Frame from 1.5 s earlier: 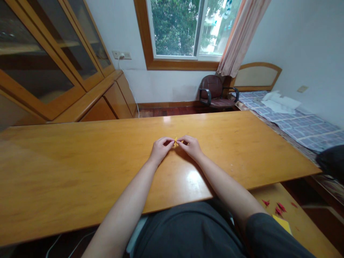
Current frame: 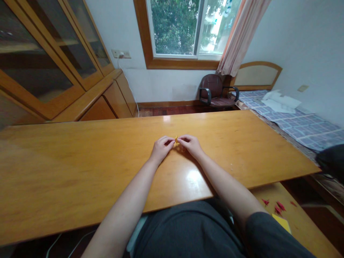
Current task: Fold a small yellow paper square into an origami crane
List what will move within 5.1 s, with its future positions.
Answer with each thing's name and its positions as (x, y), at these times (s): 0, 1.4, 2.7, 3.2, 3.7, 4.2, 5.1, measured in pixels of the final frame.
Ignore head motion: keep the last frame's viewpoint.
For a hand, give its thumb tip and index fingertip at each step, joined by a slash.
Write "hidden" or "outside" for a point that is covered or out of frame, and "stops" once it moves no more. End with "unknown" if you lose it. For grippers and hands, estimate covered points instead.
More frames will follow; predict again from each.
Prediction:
left hand: (174, 142)/(175, 142) (174, 142)/(174, 142) (172, 140)/(171, 140) (173, 140)/(171, 141) (173, 141)/(170, 136) (173, 141)/(170, 138) (173, 141)/(172, 139)

